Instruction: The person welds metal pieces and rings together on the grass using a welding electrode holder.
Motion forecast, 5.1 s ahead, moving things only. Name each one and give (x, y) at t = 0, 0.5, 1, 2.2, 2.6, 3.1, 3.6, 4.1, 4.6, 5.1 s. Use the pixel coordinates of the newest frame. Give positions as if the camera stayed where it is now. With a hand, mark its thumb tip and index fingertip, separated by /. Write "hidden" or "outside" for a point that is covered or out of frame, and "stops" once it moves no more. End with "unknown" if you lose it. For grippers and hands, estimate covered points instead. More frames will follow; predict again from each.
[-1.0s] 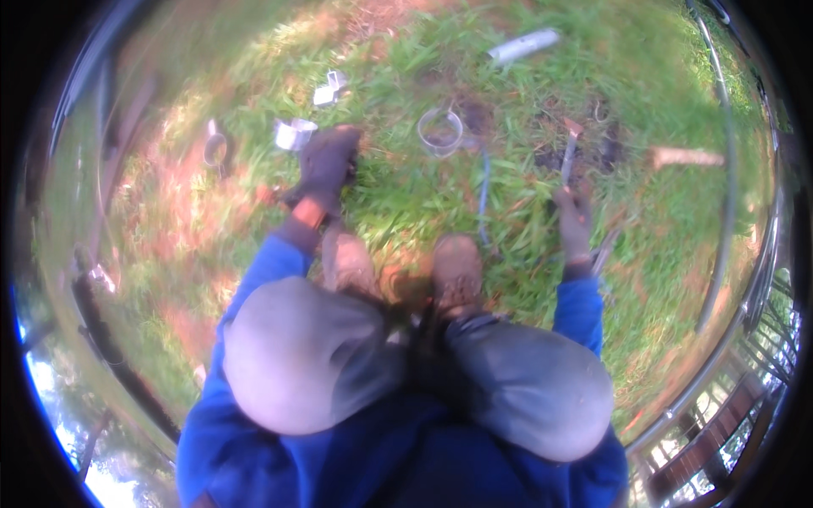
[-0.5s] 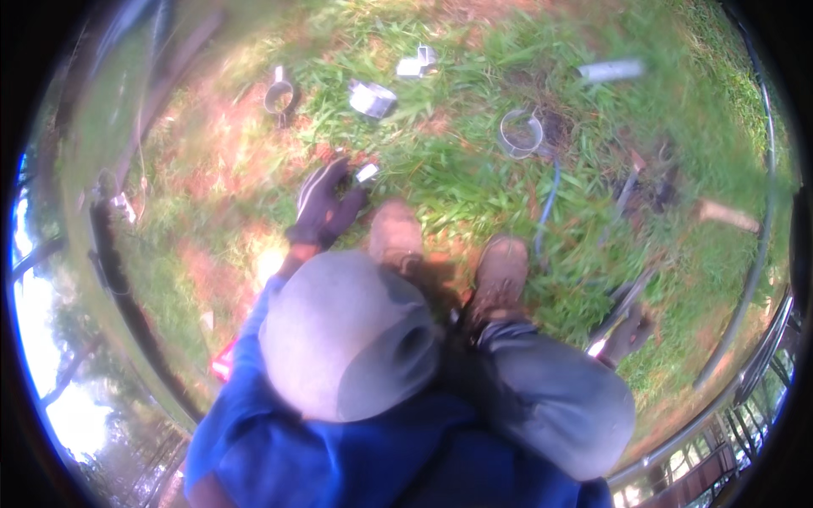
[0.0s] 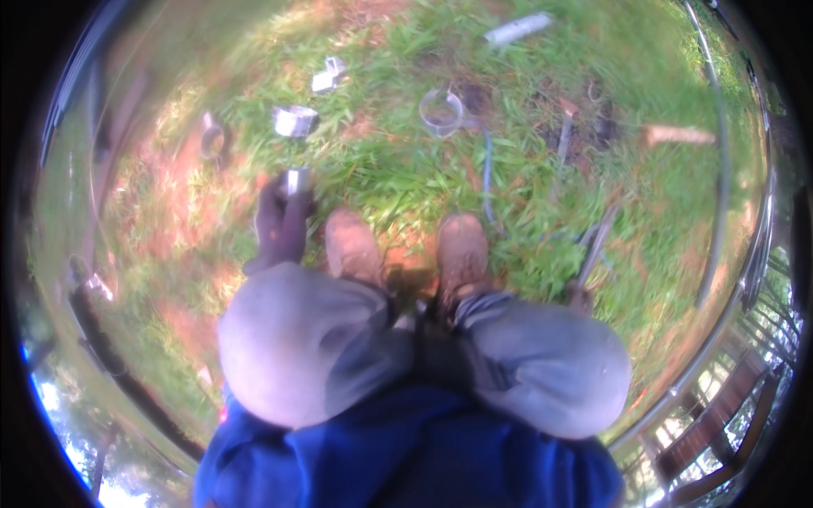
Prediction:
small shiny metal piece: (296, 182) (373, 177) (425, 150) (433, 141) stops
welding electrode holder with rod: (592, 254) (584, 256) (597, 249) (613, 257) (607, 262) (591, 264) (584, 264) stops
left hand: (302, 193)/(295, 179) (367, 208)/(377, 196) (424, 180)/(429, 175) (434, 153)/(434, 153) (435, 151)/(435, 153) (433, 149)/(435, 157) (436, 151)/(437, 155) (434, 152)/(436, 159) (432, 149)/(435, 158) (431, 151)/(434, 150)
right hand: (578, 277)/(579, 283) (579, 285)/(586, 292) (591, 255)/(588, 261) (587, 299)/(590, 293) (588, 299)/(591, 292) (584, 287)/(589, 280) stops

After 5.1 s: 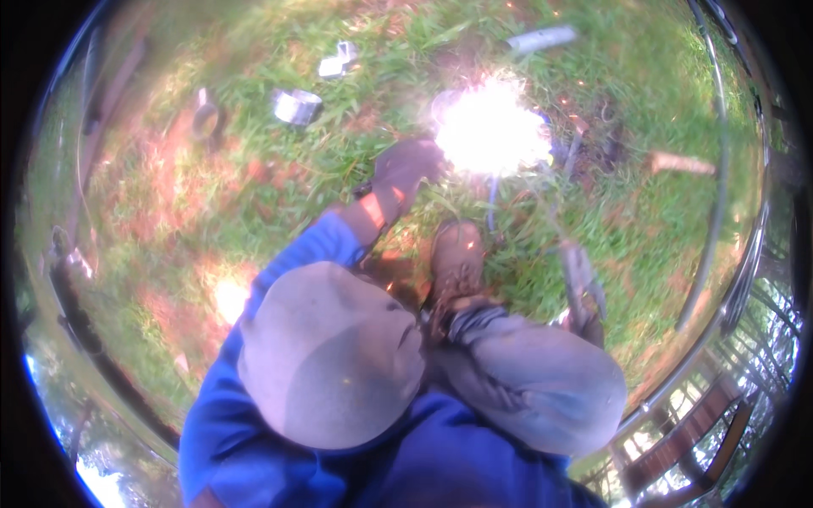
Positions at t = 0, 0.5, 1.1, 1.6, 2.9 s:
welding electrode holder with rod: (581, 284) (582, 286) (588, 300) (582, 304) (575, 285)

